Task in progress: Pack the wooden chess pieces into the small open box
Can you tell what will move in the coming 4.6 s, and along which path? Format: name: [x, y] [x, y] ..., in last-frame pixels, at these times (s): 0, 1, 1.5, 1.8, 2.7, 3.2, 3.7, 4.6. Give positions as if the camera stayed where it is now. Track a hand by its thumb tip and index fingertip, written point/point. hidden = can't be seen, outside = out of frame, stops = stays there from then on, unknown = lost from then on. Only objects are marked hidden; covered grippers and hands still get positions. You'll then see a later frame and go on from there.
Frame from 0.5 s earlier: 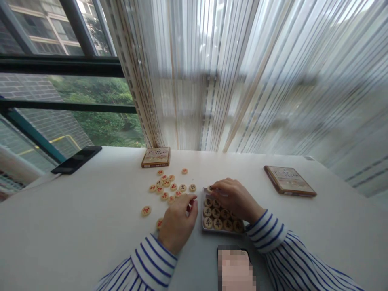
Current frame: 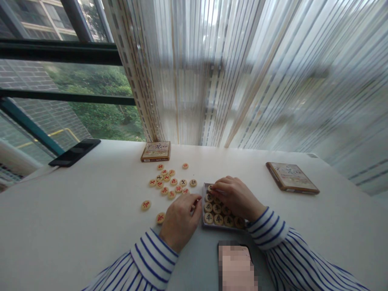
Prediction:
left hand: [200, 202]/[203, 201] [201, 203]/[204, 203] [201, 203]/[204, 203] [201, 203]/[205, 203] [202, 204]/[205, 203] [202, 205]/[205, 204] [182, 188]/[182, 191] [151, 180]/[153, 177]
right hand: [211, 192]/[211, 192] [214, 195]/[209, 193] [214, 197]/[206, 192] [215, 195]/[212, 195] [216, 198]/[215, 197] [217, 199]/[217, 201] [222, 187]/[219, 188] [203, 179]/[199, 177]

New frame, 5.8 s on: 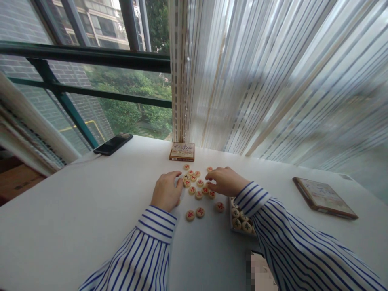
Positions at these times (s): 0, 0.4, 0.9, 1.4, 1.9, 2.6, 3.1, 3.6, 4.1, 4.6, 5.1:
round wooden chess piece with black character: [208, 185] [208, 184] [223, 190] [248, 216] [249, 220] [247, 217] [244, 196] stops
left hand: [181, 178]/[182, 173] [185, 180]/[187, 175] [226, 195]/[226, 194] [251, 213]/[248, 213] [250, 217]/[251, 213] [248, 214]/[248, 214] [240, 210]/[239, 208] [238, 211]/[238, 210] stops
right hand: [209, 184]/[206, 181] [212, 184]/[208, 185] [230, 202]/[228, 192] [256, 225]/[252, 214] [257, 231]/[259, 222] [255, 224]/[253, 218] [246, 201]/[243, 200] [245, 201]/[241, 201] [245, 201]/[241, 201] [245, 202]/[241, 200] [248, 201]/[243, 199]

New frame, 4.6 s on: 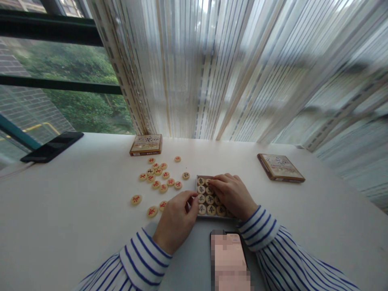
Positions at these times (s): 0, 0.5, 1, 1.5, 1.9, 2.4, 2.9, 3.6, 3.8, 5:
round wooden chess piece with black character: [186, 175] [186, 175] [186, 175] [189, 173] [207, 185] [220, 193] [222, 194] [219, 194] [219, 194] [220, 180]
left hand: [198, 199]/[201, 197] [198, 198]/[200, 197] [186, 183]/[187, 177] [190, 175]/[187, 174] [210, 192]/[209, 179] [222, 201]/[218, 187] [221, 196]/[217, 187] [216, 194]/[217, 187] [217, 195]/[217, 191] [198, 189]/[199, 185]
right hand: [211, 186]/[208, 185] [213, 184]/[209, 183] [229, 183]/[226, 183] [235, 185]/[231, 187] [231, 191]/[225, 188] [227, 198]/[224, 192] [225, 201]/[225, 191] [223, 202]/[222, 192] [222, 202]/[219, 190] [222, 184]/[220, 181]

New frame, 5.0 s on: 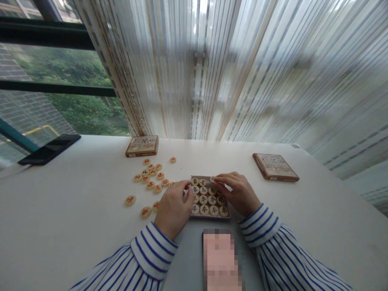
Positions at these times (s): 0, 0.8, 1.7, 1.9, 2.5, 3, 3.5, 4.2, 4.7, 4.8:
round wooden chess piece with black character: [145, 172] [145, 172] [145, 172] [145, 172] [145, 172] [145, 172] [146, 172] [157, 171] [207, 195] [210, 197]
left hand: [191, 189]/[192, 185] [191, 190]/[194, 187] [191, 190]/[193, 189] [192, 189]/[193, 192] [161, 184]/[161, 182] [146, 171]/[143, 166] [147, 176]/[148, 170] [159, 175]/[157, 164] [208, 201]/[208, 187] [212, 203]/[213, 191]
right hand: [215, 184]/[213, 181] [212, 185]/[209, 184] [217, 182]/[214, 181] [218, 182]/[214, 182] [213, 183]/[208, 181] [186, 181]/[180, 177] [189, 181]/[183, 176] [193, 183]/[186, 178] [216, 194]/[211, 192] [216, 197]/[212, 194]

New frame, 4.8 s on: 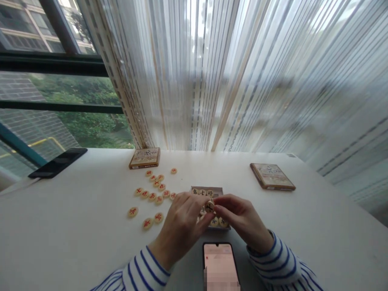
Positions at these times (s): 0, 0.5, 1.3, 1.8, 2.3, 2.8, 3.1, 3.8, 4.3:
round wooden chess piece with black character: [209, 207] [212, 213] [208, 211] [223, 192] [219, 192] stops
left hand: [211, 213]/[211, 202] [210, 220]/[211, 209] [206, 213]/[206, 207] [200, 208]/[199, 206] [194, 206]/[195, 204] [194, 206]/[195, 206] [195, 207]/[196, 207] stops
right hand: [214, 207]/[211, 204] [215, 208]/[208, 207] [214, 212]/[209, 210] [224, 198]/[222, 189] [220, 196]/[217, 192] [219, 196]/[215, 193] [219, 196]/[215, 195] [219, 196]/[216, 196] [221, 200]/[216, 197]

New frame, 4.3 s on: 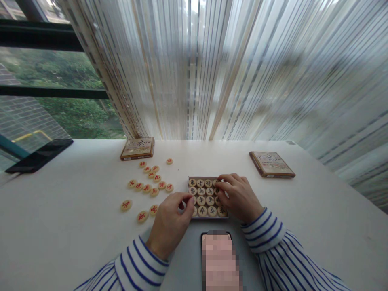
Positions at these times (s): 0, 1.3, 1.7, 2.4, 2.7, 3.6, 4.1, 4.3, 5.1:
round wooden chess piece with red character: hidden [177, 198] [177, 198] [177, 198] [177, 198] [177, 198] [177, 198] [178, 198] [197, 207]
left hand: [192, 199]/[194, 200] [188, 205]/[187, 197] [189, 203]/[188, 197] [143, 211]/[144, 212] [150, 225]/[152, 222] [176, 201]/[178, 187] [176, 203]/[181, 193] [177, 202]/[181, 192] [195, 215]/[197, 199]
right hand: [220, 189]/[214, 187] [223, 191]/[218, 186] [225, 187]/[221, 182] [223, 188]/[220, 187] [222, 190]/[217, 188] [224, 194]/[219, 190] [224, 201]/[217, 195] [223, 201]/[216, 195] [210, 213]/[201, 204]

